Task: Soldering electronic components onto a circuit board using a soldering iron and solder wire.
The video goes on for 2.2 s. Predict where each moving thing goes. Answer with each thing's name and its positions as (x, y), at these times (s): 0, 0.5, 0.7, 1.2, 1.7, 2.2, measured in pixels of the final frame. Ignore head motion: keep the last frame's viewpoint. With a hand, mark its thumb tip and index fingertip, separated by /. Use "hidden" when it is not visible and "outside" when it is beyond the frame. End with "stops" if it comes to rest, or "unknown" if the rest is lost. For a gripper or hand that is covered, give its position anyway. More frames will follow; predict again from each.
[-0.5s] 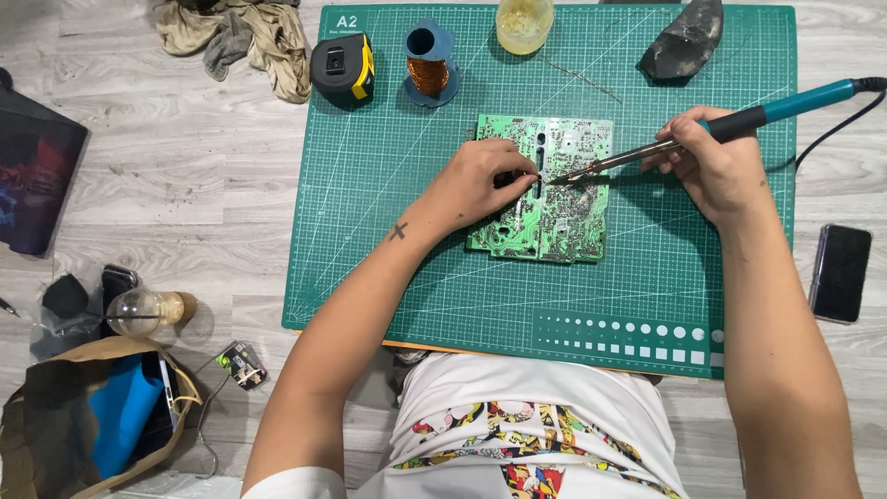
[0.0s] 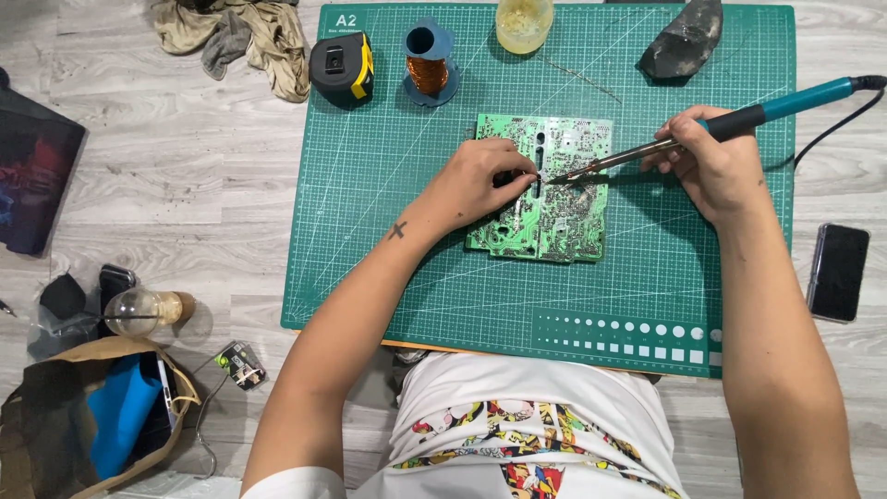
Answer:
soldering iron with teal and black handle: (718, 129) (722, 128) (747, 119) (729, 126) stops
right hand: (671, 120)/(669, 135) (682, 117)/(679, 134) (714, 100)/(705, 120) (689, 113)/(688, 131) (682, 121)/(678, 133) (681, 124)/(678, 138)

